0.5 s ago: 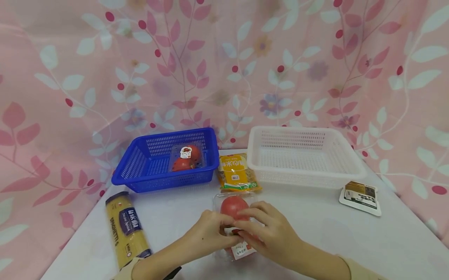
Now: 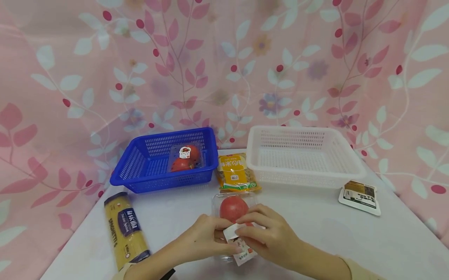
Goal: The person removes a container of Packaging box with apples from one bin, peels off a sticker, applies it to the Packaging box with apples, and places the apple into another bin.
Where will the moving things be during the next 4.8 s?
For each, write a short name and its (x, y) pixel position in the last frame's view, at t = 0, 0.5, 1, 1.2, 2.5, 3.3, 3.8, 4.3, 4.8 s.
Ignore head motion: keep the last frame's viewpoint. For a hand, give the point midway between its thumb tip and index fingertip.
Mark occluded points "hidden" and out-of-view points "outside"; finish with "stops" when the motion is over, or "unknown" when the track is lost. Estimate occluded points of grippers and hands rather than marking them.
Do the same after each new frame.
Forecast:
white fruit label sticker: (240, 245) (244, 234) (253, 230) (252, 227) (239, 210) (239, 208) (236, 207) (238, 209) (238, 210)
white sticker backing paper: (234, 240) (204, 231) (184, 255) (183, 257) (185, 264) (179, 269) stops
left hand: (239, 244) (204, 215) (193, 234) (194, 239) (189, 254) (198, 230) (225, 204) (232, 203) (233, 205)
right hand: (236, 237) (237, 242) (240, 233) (240, 228) (243, 206) (244, 203) (241, 203) stops

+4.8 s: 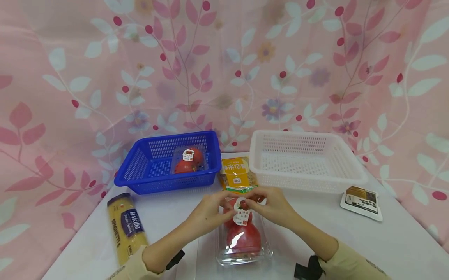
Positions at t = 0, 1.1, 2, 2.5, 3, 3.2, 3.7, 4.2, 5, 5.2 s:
white fruit label sticker: (242, 212) (238, 218) (239, 218) (238, 219) (237, 220) (236, 220) (239, 219) (239, 219) (236, 220) (234, 221)
left hand: (237, 207) (238, 212) (237, 217) (235, 217) (230, 228) (218, 234) (215, 224) (218, 224) (226, 229) (226, 231)
right hand: (242, 204) (237, 210) (236, 210) (237, 212) (237, 219) (238, 225) (251, 214) (250, 218) (241, 226) (239, 227)

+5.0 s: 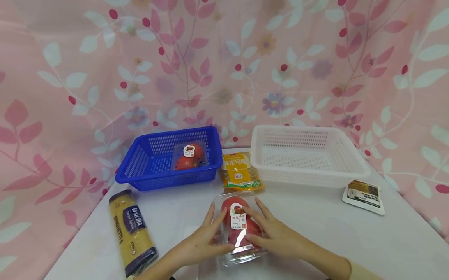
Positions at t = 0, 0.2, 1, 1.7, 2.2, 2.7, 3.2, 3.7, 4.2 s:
clear plastic box of red fruit: (239, 228) (238, 228) (222, 219) (180, 174) (162, 155) (154, 150) (156, 157) (158, 160) (159, 162)
white fruit label sticker: (238, 216) (237, 217) (219, 208) (180, 163) (158, 141) (151, 139) (156, 147) (156, 151) (157, 155)
left hand: (228, 226) (228, 228) (215, 215) (172, 166) (149, 139) (141, 138) (143, 145) (144, 151) (146, 157)
right hand: (243, 223) (241, 223) (221, 214) (180, 169) (159, 143) (152, 140) (157, 149) (160, 154) (160, 158)

